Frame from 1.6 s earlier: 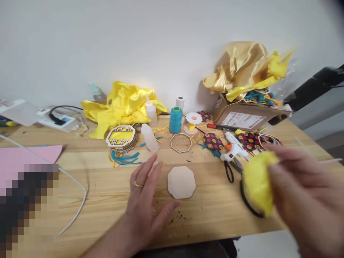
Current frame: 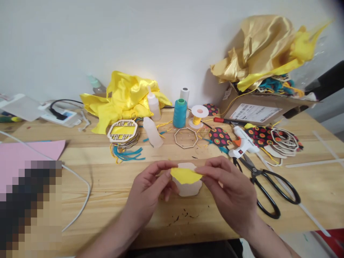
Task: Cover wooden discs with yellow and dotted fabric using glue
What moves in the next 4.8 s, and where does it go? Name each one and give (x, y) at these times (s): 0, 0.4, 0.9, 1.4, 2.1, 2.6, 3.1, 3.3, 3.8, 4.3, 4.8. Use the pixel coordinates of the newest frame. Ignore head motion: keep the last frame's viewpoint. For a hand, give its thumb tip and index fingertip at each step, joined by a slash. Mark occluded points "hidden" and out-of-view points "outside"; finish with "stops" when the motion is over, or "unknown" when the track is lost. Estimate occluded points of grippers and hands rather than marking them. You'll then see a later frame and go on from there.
round yellow fabric piece: (186, 176) (180, 177) (185, 181) (184, 191) (185, 185) (178, 176) (184, 177) (186, 176) (188, 177) (190, 178) (189, 179)
left hand: (174, 169)/(175, 164) (176, 173)/(171, 156) (179, 185)/(178, 159) (181, 179)/(182, 181) (179, 175)/(180, 187) (174, 170)/(182, 173) (170, 167)/(183, 170) (177, 171)/(183, 173) (180, 176)/(180, 183) (178, 179)/(177, 188) (179, 181)/(176, 193)
right hand: (203, 172)/(194, 171) (201, 184)/(189, 181) (192, 177)/(190, 180) (193, 178)/(195, 182) (203, 168)/(204, 181) (211, 162)/(205, 161) (194, 170)/(198, 179) (196, 171)/(198, 179) (200, 170)/(199, 174) (202, 170)/(206, 178) (203, 171)/(207, 180)

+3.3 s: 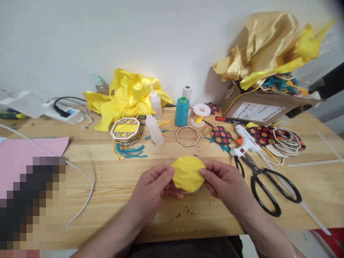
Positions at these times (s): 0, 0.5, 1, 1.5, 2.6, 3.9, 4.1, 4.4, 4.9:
left hand: (179, 167)/(185, 170) (182, 173)/(181, 180) (180, 176)/(179, 185) (181, 178)/(177, 190) (178, 180)/(174, 180) (183, 181)/(187, 174) (183, 181)/(186, 174) (182, 181)/(186, 172) (178, 179)/(187, 170)
right hand: (198, 169)/(200, 177) (201, 168)/(201, 172) (204, 167)/(207, 175) (204, 168)/(208, 177) (202, 169)/(204, 176) (203, 185)/(189, 181) (204, 185)/(189, 180) (204, 185)/(189, 178) (200, 184)/(190, 180)

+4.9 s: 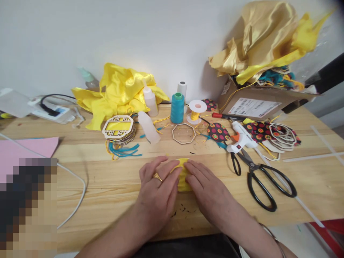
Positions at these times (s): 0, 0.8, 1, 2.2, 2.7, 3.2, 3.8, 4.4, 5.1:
left hand: (173, 178)/(182, 168) (176, 178)/(181, 176) (177, 178)/(182, 173) (176, 180)/(184, 171) (175, 181)/(184, 171) (176, 181)/(184, 172) (181, 179)/(186, 164) (180, 181)/(184, 161) (180, 183)/(178, 162)
right hand: (196, 182)/(186, 178) (207, 172)/(199, 155) (181, 203)/(183, 165) (180, 209)/(185, 162) (181, 217)/(186, 167) (181, 210)/(191, 162) stops

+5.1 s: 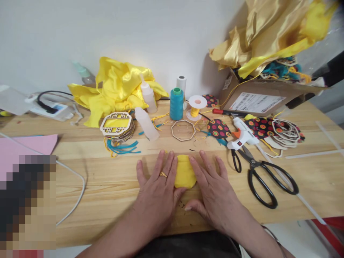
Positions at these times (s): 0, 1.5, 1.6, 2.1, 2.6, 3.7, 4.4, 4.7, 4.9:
translucent squeezed glue bottle: (147, 125) (147, 125) (147, 125) (147, 125) (147, 125) (147, 128) (171, 169) (181, 162) (195, 165)
left hand: (179, 180)/(177, 159) (177, 182)/(184, 174) (176, 181)/(183, 174) (172, 180)/(181, 169) (181, 185)/(178, 153) (158, 180)/(166, 178) (172, 186)/(172, 166) (174, 194)/(177, 177) (178, 200)/(180, 189)
right hand: (181, 206)/(190, 161) (185, 223)/(184, 175) (186, 223)/(182, 175) (185, 219)/(184, 174) (186, 216)/(184, 176) (142, 140)/(152, 123) (166, 180)/(171, 176) (189, 184)/(163, 190) (191, 193)/(171, 183)

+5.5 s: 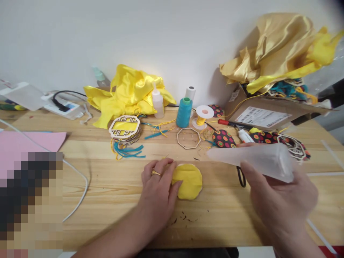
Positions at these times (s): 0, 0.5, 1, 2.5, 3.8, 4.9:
round yellow fabric piece: (187, 181) (188, 182) (189, 184) (191, 187) (191, 188) (188, 200)
translucent squeezed glue bottle: (258, 160) (240, 161) (223, 161) (203, 162) (203, 166) (194, 178)
left hand: (174, 179)/(176, 165) (172, 172)/(179, 168) (174, 176)/(181, 176) (180, 196)/(186, 191) (182, 198)/(188, 193) (188, 216)/(194, 210)
right hand: (241, 161)/(249, 148) (230, 161)/(236, 154) (219, 165)/(224, 157) (198, 164)/(202, 162) (196, 168)/(201, 167) (187, 188)/(192, 182)

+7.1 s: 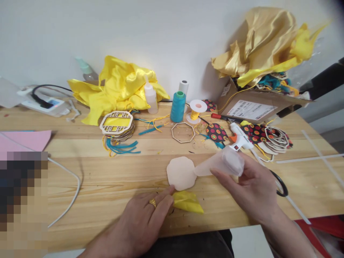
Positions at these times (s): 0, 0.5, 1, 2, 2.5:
translucent squeezed glue bottle: (221, 163) (207, 157) (202, 150) (220, 179) (211, 184)
right hand: (214, 168)/(220, 166) (200, 163)/(207, 160) (194, 157)/(200, 155) (211, 184)/(217, 180) (203, 194)/(208, 183)

